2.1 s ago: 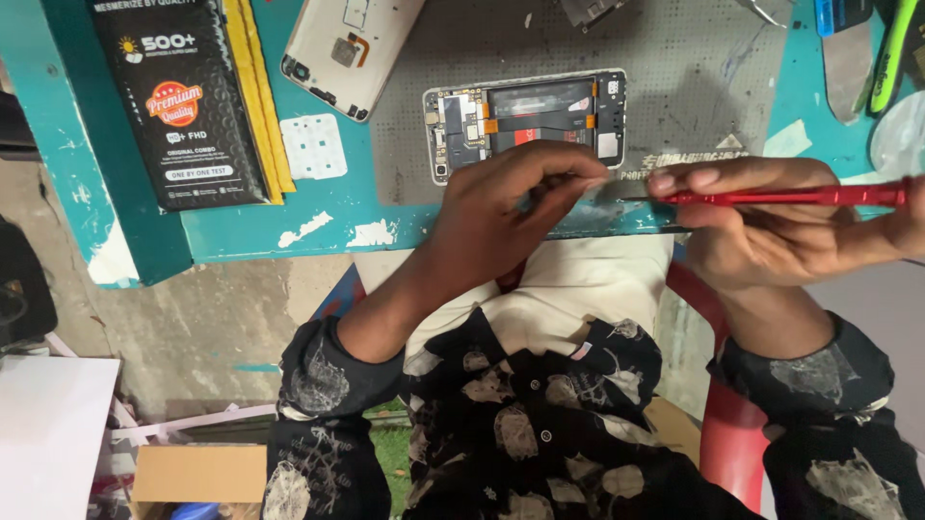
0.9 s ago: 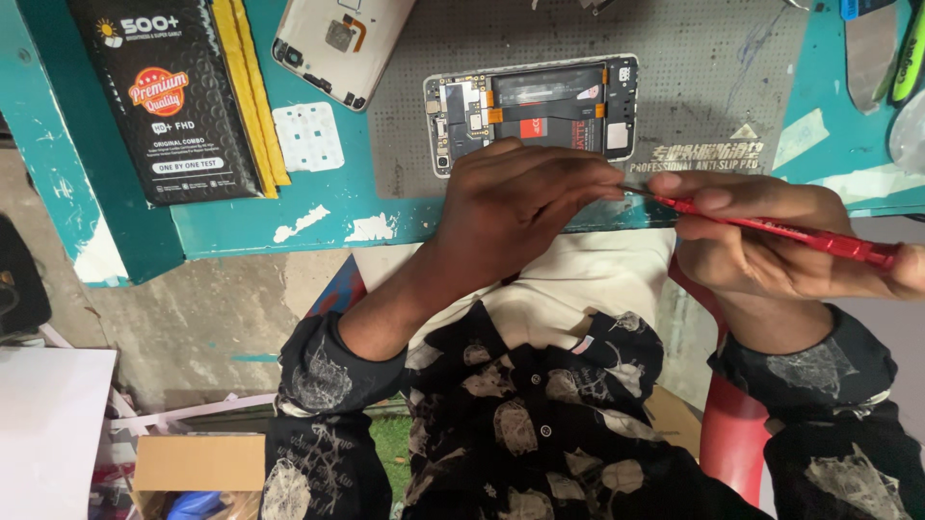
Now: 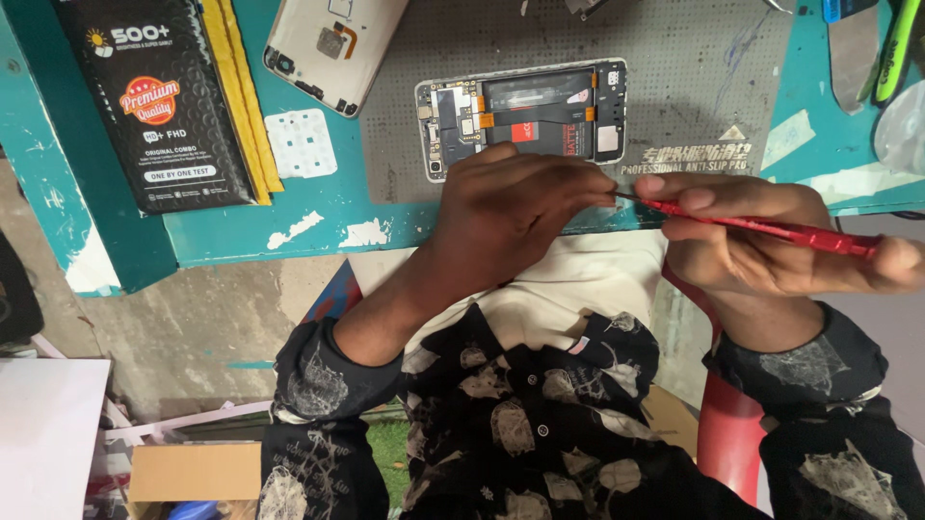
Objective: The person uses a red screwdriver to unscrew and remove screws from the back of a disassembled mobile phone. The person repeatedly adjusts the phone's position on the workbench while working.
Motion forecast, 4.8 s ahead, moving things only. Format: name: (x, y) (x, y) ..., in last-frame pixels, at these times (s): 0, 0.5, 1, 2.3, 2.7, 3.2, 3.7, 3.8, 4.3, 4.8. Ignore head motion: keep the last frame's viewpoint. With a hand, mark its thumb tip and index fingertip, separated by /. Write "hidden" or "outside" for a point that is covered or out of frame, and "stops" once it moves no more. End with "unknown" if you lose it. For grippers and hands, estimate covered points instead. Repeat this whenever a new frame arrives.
red screwdriver: (754, 224) (711, 243) (705, 226) (761, 220) (753, 226) (747, 229) (730, 227) (724, 222) (728, 23) (689, 6)
left hand: (602, 206)/(601, 191) (603, 197)/(594, 184) (606, 200)/(595, 188) (616, 199)/(593, 182) (613, 203)/(597, 190) (611, 203)/(591, 190) (610, 195)/(590, 188) (604, 191)/(591, 186) (544, 121)/(605, 70) (557, 102)/(597, 57)
right hand: (781, 236)/(702, 200) (811, 280)/(657, 227) (801, 256)/(665, 232) (688, 211)/(717, 194) (681, 211)/(694, 201) (738, 228)/(688, 216) (859, 247)/(683, 216) (860, 235)/(675, 206) (694, 35)/outside (642, 27)/outside

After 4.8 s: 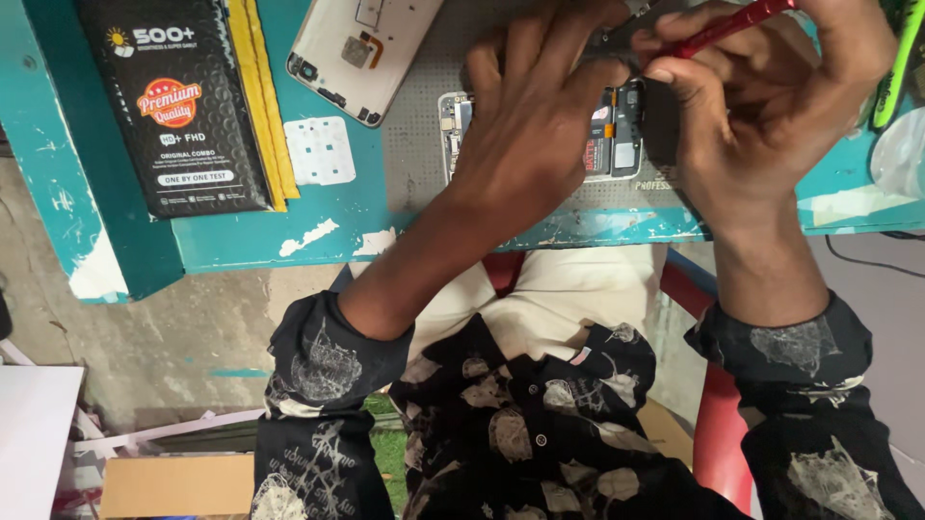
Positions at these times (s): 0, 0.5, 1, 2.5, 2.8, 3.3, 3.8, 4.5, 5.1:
red screwdriver: (720, 30) (719, 33) (715, 33) (704, 38) (702, 35) (694, 44) (705, 23) (692, 22) (680, 28)
opened phone with exposed battery: (541, 134) (541, 134) (541, 134) (552, 122) (550, 119) (549, 117) (550, 113) stops
left hand: (574, 115)/(616, 74) (581, 110)/(613, 78) (584, 109)/(611, 75) (567, 182)/(562, 135) (566, 183)/(561, 133) (564, 184)/(560, 132) (566, 177)/(559, 130) stops
right hand: (667, 48)/outside (661, 46)/outside (653, 55)/outside (672, 62)/outside (656, 70)/outside (646, 91)/outside (662, 65)/outside (665, 53)/outside (663, 55)/outside

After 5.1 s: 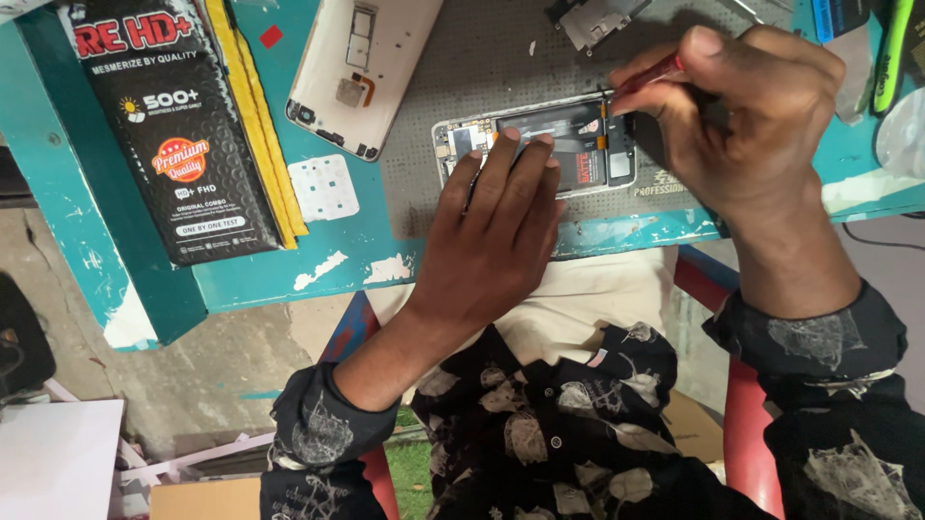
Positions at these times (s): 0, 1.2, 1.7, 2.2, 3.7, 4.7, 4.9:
red screwdriver: (647, 77) (791, 60) (769, 63) (781, 52) (816, 128) (800, 198) (775, 252)
opened phone with exposed battery: (535, 150) (556, 167) stops
right hand: (639, 94)/(698, 43) (721, 67)/outside (705, 78)/(910, 49) (710, 71)/(918, 44) (830, 114)/(829, 111) (787, 220)/(789, 182) (790, 273)/(734, 229)

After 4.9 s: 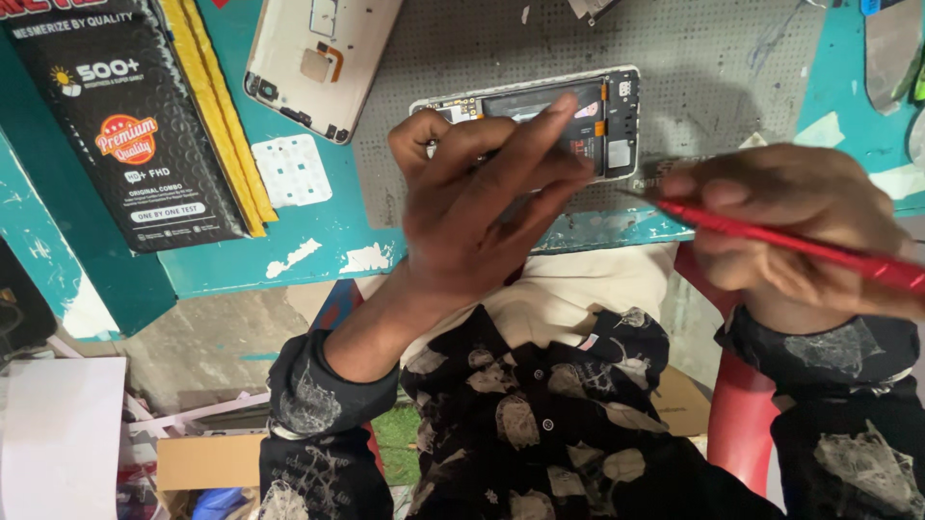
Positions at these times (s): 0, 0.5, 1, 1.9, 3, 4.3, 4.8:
red screwdriver: (773, 238) (751, 239) (745, 237) (724, 223) (755, 233) (750, 193) (713, 203)
left hand: (587, 179)/(561, 96) (585, 177)/(570, 83) (583, 175)/(568, 85) (575, 169)/(572, 91) (586, 180)/(575, 86) (571, 177)/(614, 139) (574, 179)/(612, 127)
right hand: (787, 263)/(730, 208) (911, 291)/(699, 204) (683, 253)/(694, 192) (852, 272)/(692, 181) outside/(700, 201) (675, 170)/(871, 223) (663, 202)/(796, 231)

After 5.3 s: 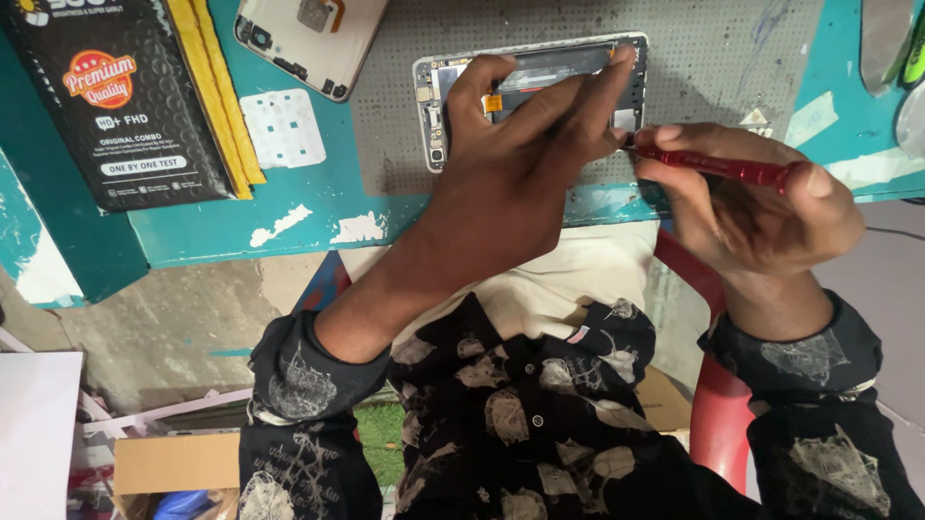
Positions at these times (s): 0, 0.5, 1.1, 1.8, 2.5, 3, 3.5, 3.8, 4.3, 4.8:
red screwdriver: (708, 165) (709, 162) (700, 158) (689, 164) (683, 165) (700, 157) (697, 160) (700, 156) (685, 151) (680, 158)
left hand: (583, 141)/(623, 66) (573, 138)/(614, 63) (570, 132)/(629, 74) (579, 125)/(634, 64) (573, 129)/(628, 69) (570, 126)/(633, 54) (577, 119)/(633, 55) (577, 120)/(632, 52) (568, 125)/(617, 43) (554, 133)/(602, 54)
right hand: (650, 171)/(800, 165) (653, 175)/(795, 164) (647, 188)/(782, 157) (641, 191)/(752, 163) (632, 186)/(743, 165) (659, 168)/(747, 149) (638, 182)/(774, 150) (622, 178)/(776, 161) (640, 156)/(766, 150) (648, 162)/(737, 142)

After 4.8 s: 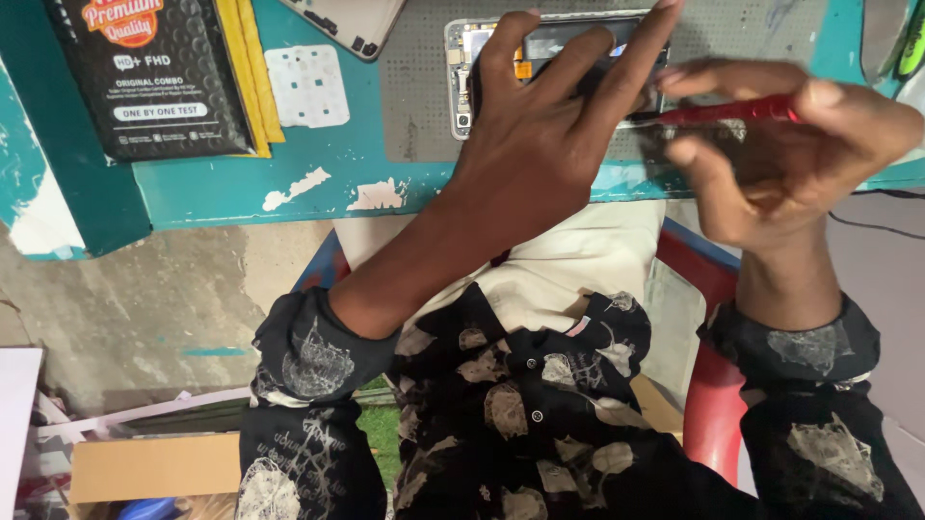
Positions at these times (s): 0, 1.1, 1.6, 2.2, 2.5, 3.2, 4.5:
red screwdriver: (718, 113) (725, 126) (746, 113) (749, 111) (749, 120) (733, 131) (840, 48)
opened phone with exposed battery: (556, 71) (557, 72) (559, 70) (560, 68) (564, 62) (556, 59) (573, 59)
left hand: (578, 103)/(647, 6) (591, 110)/(652, 17) (591, 111)/(659, 13) (611, 116)/(665, 28) (609, 104)/(681, 37) (613, 103)/(664, 22) (652, 45)/outside
right hand: (676, 128)/(789, 80) (682, 132)/(788, 107) (667, 138)/(840, 100) (687, 126)/(850, 84) (692, 133)/(839, 106) (691, 129)/(799, 108) (751, 75)/outside

